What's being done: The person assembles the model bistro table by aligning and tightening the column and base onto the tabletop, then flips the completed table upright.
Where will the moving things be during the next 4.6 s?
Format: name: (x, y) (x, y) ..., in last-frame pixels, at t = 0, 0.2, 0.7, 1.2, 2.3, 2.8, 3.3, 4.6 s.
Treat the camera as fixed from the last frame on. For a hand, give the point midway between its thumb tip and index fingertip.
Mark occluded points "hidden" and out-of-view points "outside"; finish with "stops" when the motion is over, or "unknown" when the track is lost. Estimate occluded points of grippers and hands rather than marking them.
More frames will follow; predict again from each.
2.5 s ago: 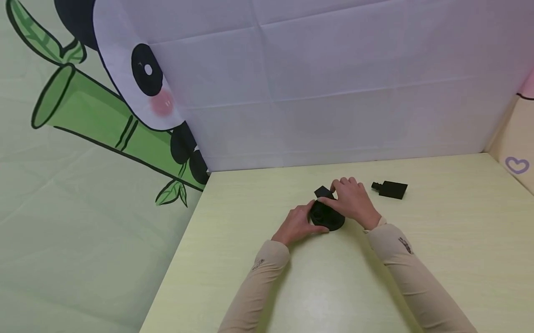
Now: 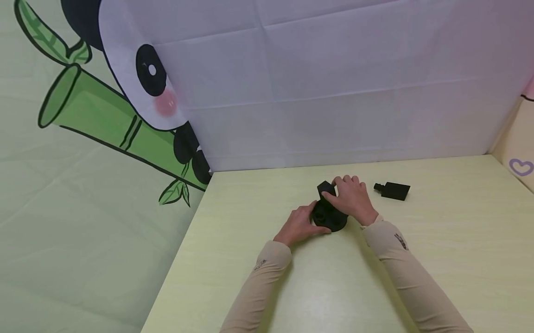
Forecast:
black screw-in table leg: (393, 191) (393, 191) (393, 191) (393, 191) (393, 191) (393, 189) (394, 187) (327, 200)
right hand: (321, 191) (322, 191) (321, 185) (324, 185) (360, 179) (396, 191) (391, 186) (317, 200)

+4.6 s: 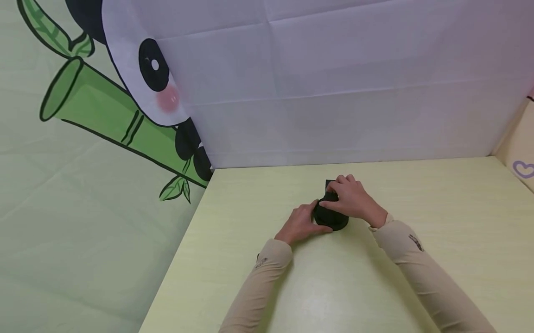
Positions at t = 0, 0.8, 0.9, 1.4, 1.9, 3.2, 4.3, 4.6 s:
black screw-in table leg: (329, 201) (326, 199) (326, 199) (327, 203) (327, 204) (324, 208) (319, 209) (318, 207)
right hand: (318, 200) (313, 196) (315, 196) (320, 201) (322, 204) (317, 208) (309, 205) (309, 205)

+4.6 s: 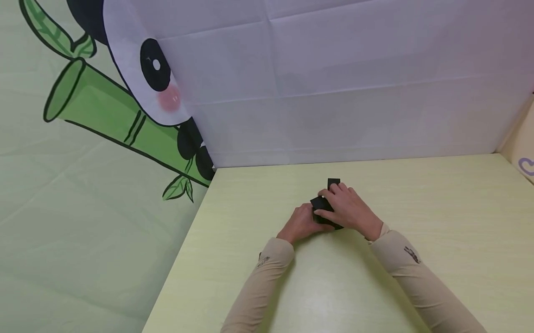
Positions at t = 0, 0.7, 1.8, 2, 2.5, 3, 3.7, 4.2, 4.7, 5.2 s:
right hand: (311, 204) (312, 203) (316, 202) (315, 200) (316, 200) (313, 197) (319, 197) (321, 199) (319, 201) (319, 207)

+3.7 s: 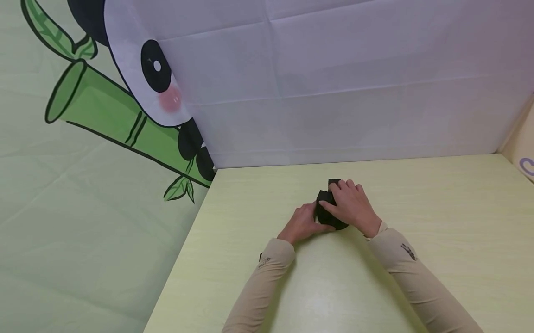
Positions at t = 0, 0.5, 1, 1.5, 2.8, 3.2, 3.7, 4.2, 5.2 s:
round black model tabletop: (333, 219) (332, 220) (331, 220) (330, 222) (333, 224) (330, 228) (321, 233) (325, 231) (319, 232)
black screw-in table leg: (334, 182) (333, 184) (333, 185) (331, 188) (335, 187) (333, 191) (326, 197) stops
black screw-in table leg: (325, 200) (327, 201) (327, 204) (325, 207) (328, 210) (325, 215) (315, 219) (317, 217) (311, 220)
left hand: (323, 216) (323, 216) (322, 216) (320, 216) (324, 216) (321, 221) (313, 227) (317, 225) (312, 230)
right hand: (319, 197) (322, 199) (320, 202) (320, 207) (320, 209) (317, 214) (309, 220) (313, 218) (307, 219)

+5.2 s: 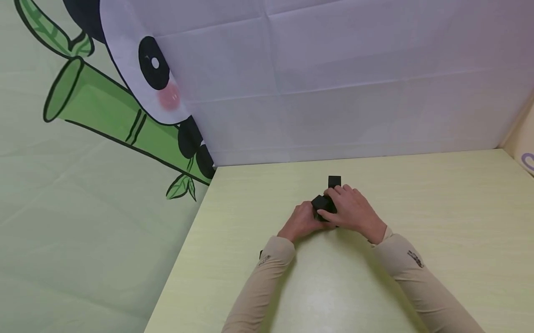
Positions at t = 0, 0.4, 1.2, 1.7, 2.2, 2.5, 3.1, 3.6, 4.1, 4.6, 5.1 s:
round black model tabletop: (329, 218) (334, 218) (337, 214) (333, 219) (334, 218) (336, 216) (336, 212) (337, 211) (340, 209) (341, 207) (347, 202)
black screw-in table leg: (335, 182) (336, 179) (337, 175) (335, 180) (335, 179) (337, 176) (336, 184) (336, 185) (338, 183) (338, 183) (345, 200)
black screw-in table leg: (321, 205) (323, 203) (326, 198) (321, 203) (322, 201) (324, 199) (322, 203) (322, 203) (325, 201) (325, 191) (329, 180)
left hand: (322, 217) (325, 214) (328, 209) (324, 215) (325, 213) (325, 212) (323, 214) (321, 213) (324, 210) (322, 206) (326, 201)
right hand: (316, 205) (315, 202) (317, 197) (313, 201) (314, 199) (315, 197) (335, 186) (347, 209) (345, 215) (344, 210) (358, 197)

